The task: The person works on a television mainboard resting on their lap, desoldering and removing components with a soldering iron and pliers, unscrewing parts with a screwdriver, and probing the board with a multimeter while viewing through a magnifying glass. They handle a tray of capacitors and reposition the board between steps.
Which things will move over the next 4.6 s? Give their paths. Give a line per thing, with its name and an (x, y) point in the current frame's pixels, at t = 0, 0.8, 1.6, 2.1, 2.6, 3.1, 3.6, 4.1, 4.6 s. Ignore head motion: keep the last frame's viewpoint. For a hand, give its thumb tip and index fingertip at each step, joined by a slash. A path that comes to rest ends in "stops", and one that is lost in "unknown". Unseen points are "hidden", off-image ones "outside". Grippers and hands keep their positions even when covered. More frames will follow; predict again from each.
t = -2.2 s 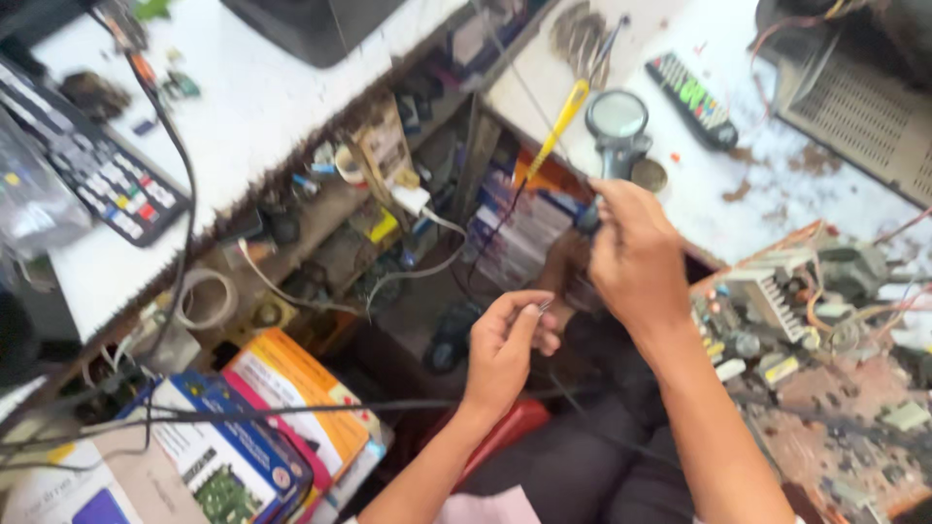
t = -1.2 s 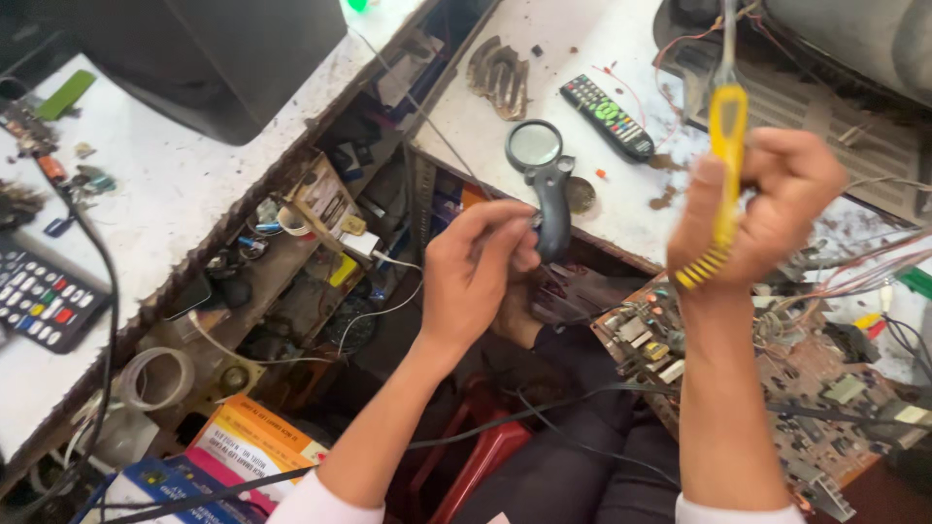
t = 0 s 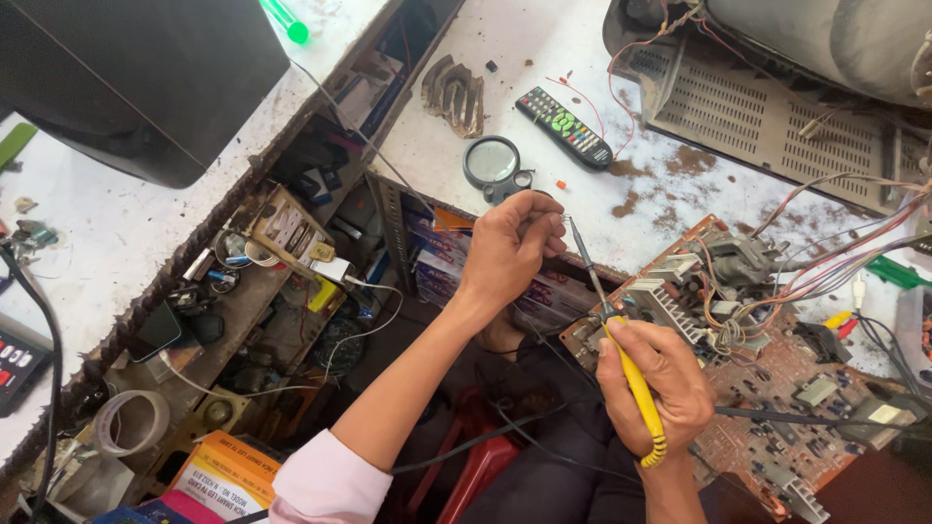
yellow soldering iron: (620, 338) (618, 337) (607, 341) (603, 341) (617, 336) (510, 123) (434, 127) (438, 136) (438, 136)
black magnifying glass: (505, 185) (505, 185) (505, 185) (505, 185) (505, 185) (505, 185) (505, 185) (483, 172) (538, 106)
small black chip with metal pins: (562, 218) (561, 219) (551, 218) (554, 219) (556, 217) (417, 318) (402, 366) (432, 356) (424, 351)
left hand: (553, 217)/(559, 214) (548, 218)/(558, 215) (540, 215)/(550, 214) (543, 216)/(553, 215) (547, 214)/(555, 212) (405, 324)/(412, 313) (394, 366)/(403, 362) (421, 360)/(429, 356) (413, 355)/(421, 349)
right hand: (609, 344)/(620, 322) (610, 341)/(619, 319) (593, 343)/(601, 321) (587, 341)/(595, 320) (602, 334)/(619, 315) (464, 154)/(483, 107) (429, 158)/(413, 129) (455, 193)/(487, 139) (513, 106)/(539, 77)

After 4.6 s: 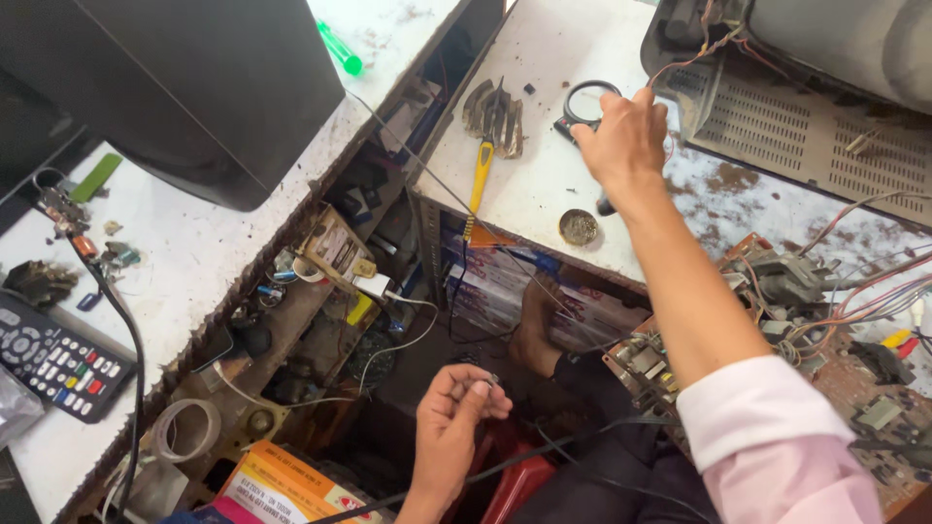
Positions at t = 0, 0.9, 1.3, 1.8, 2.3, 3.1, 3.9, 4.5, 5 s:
black magnifying glass: (588, 128) (627, 140) stops
small black chip with metal pins: (492, 381) (615, 331) (714, 349) outside outside outside outside stops
left hand: (482, 385)/(489, 378) (606, 341)/(607, 333) (631, 381)/(631, 362) outside outside outside outside stops
right hand: (574, 133)/(600, 103) (621, 349)/(620, 322) (755, 355)/(753, 341) outside outside outside outside outside outside

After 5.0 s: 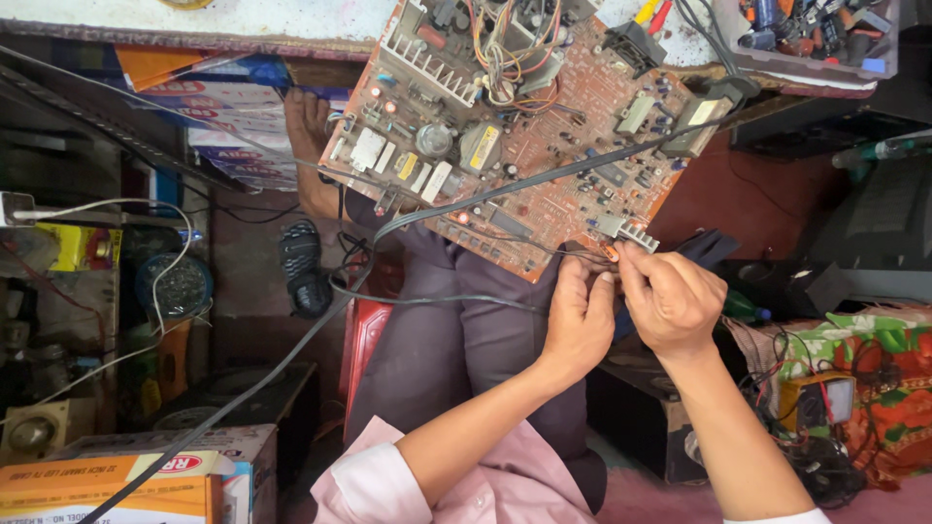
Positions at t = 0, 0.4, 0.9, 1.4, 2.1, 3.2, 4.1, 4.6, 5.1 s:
small black chip with metal pins: (617, 240) (617, 241) (621, 247) (634, 247) (654, 254) hidden hidden hidden hidden
green-handled screwdriver: outside outside outside outside outside outside (717, 194) (733, 324) (711, 345)
left hand: (608, 274)/(611, 265) (612, 278)/(615, 262) (613, 285)/(616, 267) (621, 285)/(622, 265) (631, 298)/(629, 260) (651, 279)/(638, 264) (617, 307)/(624, 291) (713, 330)/(750, 294) (708, 310)/(733, 297)
right hand: (622, 249)/(632, 246) (627, 258)/(629, 242) (629, 264)/(631, 246) (641, 256)/(650, 250) (662, 270)/(672, 257) (834, 134)/(835, 116) unknown

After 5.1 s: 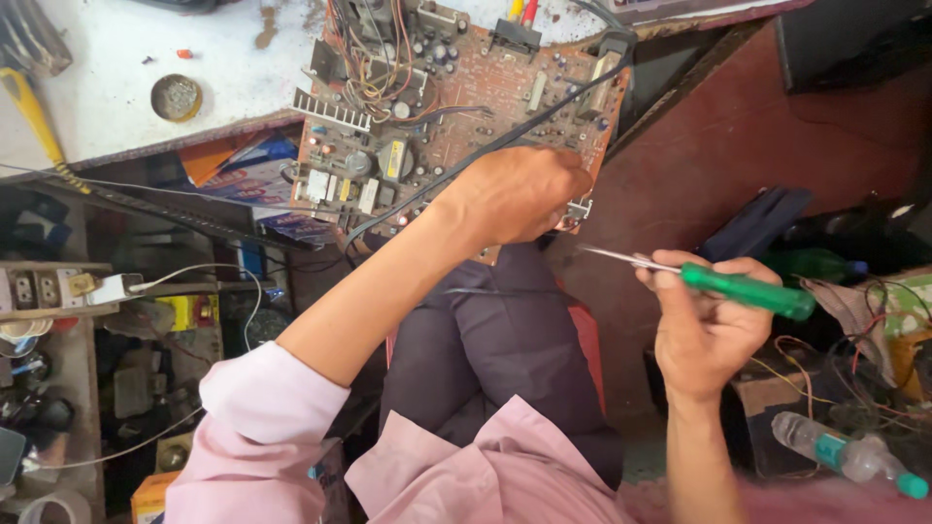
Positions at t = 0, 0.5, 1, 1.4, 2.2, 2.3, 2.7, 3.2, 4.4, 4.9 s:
green-handled screwdriver: (699, 277) (658, 284) (657, 264) (656, 252) (660, 257) (659, 258) (654, 261) (658, 253) (681, 257) (750, 251)
right hand: (667, 273)/(714, 266) (623, 265)/(648, 260) (623, 252)/(629, 248) (619, 243)/(630, 240) (622, 240)/(632, 238) (623, 240)/(631, 238) (622, 242)/(628, 242) (624, 236)/(633, 235) (644, 246)/(658, 247) (723, 250)/(746, 234)

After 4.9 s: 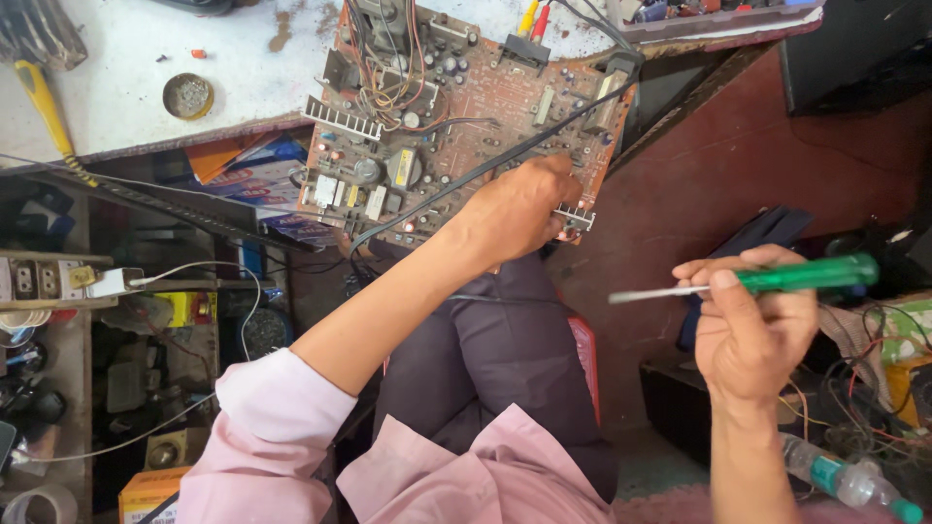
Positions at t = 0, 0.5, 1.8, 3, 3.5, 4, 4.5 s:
green-handled screwdriver: (748, 281) (627, 295) hidden hidden hidden hidden hidden
left hand: (558, 223)/(566, 208) (560, 229)/(567, 213) (545, 318)/(537, 271) (494, 289)/(502, 225) (510, 240)/(509, 227) (499, 262)/(499, 234) (500, 268)/(501, 234)
right hand: (722, 276)/(744, 262) (611, 310)/(617, 310) (525, 223)/(531, 199) (501, 226)/(520, 216) (511, 209)/(525, 180) (510, 251)/(504, 228) (511, 240)/(503, 222)

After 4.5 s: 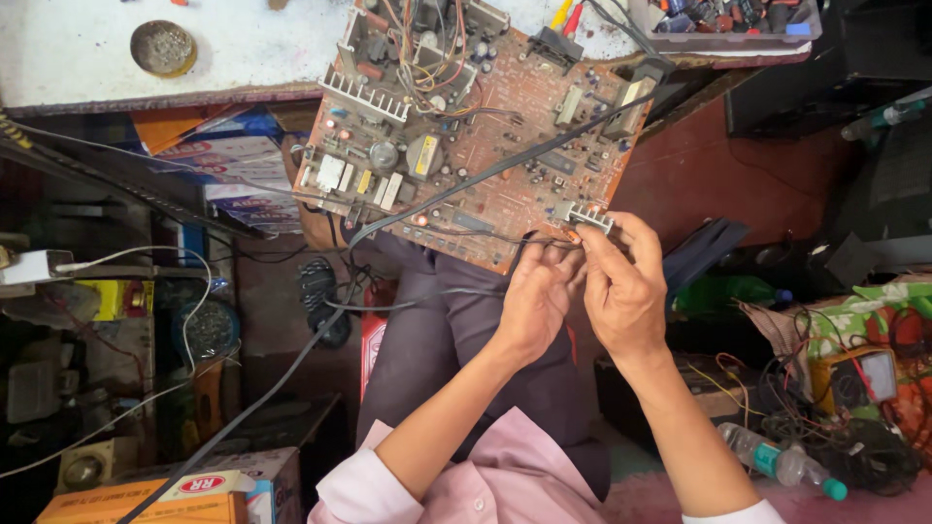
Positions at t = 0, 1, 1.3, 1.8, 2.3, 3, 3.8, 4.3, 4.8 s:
green-handled screwdriver: hidden hidden hidden hidden hidden hidden (669, 302) (707, 242) (668, 244)
left hand: (561, 272)/(562, 236) (558, 277)/(563, 232) (556, 282)/(564, 239) (558, 283)/(564, 229) (560, 280)/(568, 229) (557, 282)/(562, 225) (566, 257)/(567, 231) (582, 238)/(583, 225) (583, 238)/(582, 221)
right hand: (589, 244)/(584, 225) (591, 256)/(580, 223) (592, 256)/(578, 223) (586, 251)/(573, 225) (598, 253)/(591, 234) (593, 250)/(575, 227) (663, 293)/(660, 298) (665, 239)/(699, 227) (630, 236)/(665, 220)

